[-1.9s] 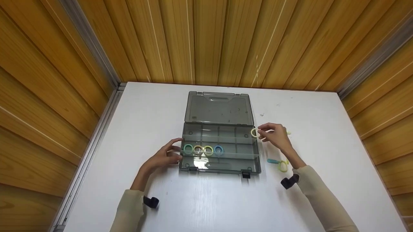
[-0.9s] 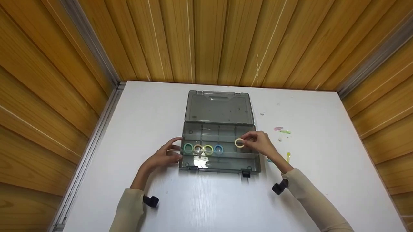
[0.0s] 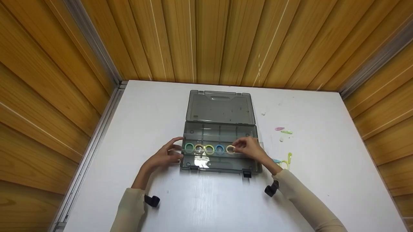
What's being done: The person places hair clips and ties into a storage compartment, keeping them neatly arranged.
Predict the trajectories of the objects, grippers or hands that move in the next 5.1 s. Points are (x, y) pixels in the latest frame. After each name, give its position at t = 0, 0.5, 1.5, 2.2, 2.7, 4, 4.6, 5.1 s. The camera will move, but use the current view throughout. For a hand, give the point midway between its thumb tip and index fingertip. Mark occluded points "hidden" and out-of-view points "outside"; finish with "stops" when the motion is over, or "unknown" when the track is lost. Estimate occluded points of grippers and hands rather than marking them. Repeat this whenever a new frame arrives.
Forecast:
yellow hair tie: (284, 165) (284, 165) (284, 165) (284, 165) (283, 161) (266, 146) (254, 142) (243, 145)
right hand: (237, 150) (237, 150) (278, 145) (287, 162) (287, 159) (273, 144) (260, 141) (250, 145)

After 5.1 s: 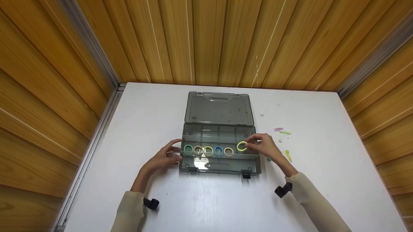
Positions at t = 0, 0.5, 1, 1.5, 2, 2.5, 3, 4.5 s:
blue hair clip: (269, 160) (269, 160) (269, 160) (269, 160) (269, 160) (269, 160) (272, 159) (276, 149)
right hand: (249, 146) (246, 149) (245, 151) (246, 150) (262, 144) (275, 150) (278, 156) (278, 149)

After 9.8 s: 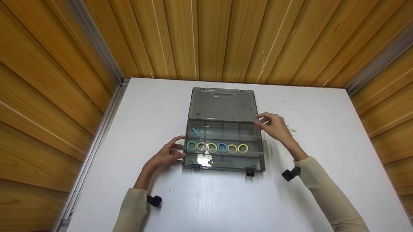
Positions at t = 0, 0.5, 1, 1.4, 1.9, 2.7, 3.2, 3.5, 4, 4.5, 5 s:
yellow hair clip: hidden (294, 153) (294, 153) (291, 150) (291, 149) (289, 150) (289, 149) (289, 148) (290, 147) (278, 137) (261, 127)
right hand: (259, 123) (295, 139) (299, 153) (294, 151) (296, 146) (296, 152) (294, 152) (293, 153) (295, 152) (282, 138) (265, 129)

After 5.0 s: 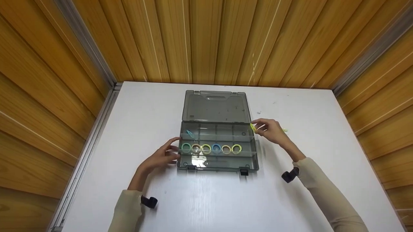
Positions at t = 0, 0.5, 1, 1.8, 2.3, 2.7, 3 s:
yellow hair clip: (253, 128) (235, 124) (214, 124) (200, 131) (201, 132) stops
right hand: (257, 129) (239, 126) (219, 126) (206, 133) (207, 134) stops

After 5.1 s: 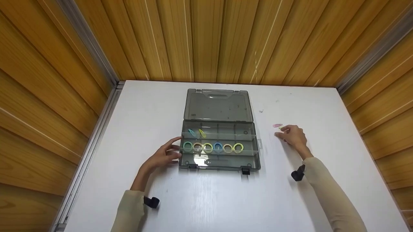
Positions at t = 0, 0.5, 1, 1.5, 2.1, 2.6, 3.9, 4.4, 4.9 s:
white hair clip: hidden hidden (280, 134) (280, 134) (271, 130) (258, 125) (216, 127) (211, 130) (210, 131)
right hand: (283, 134) (282, 136) (283, 136) (284, 136) (275, 131) (262, 129) (222, 130) (217, 134) (216, 134)

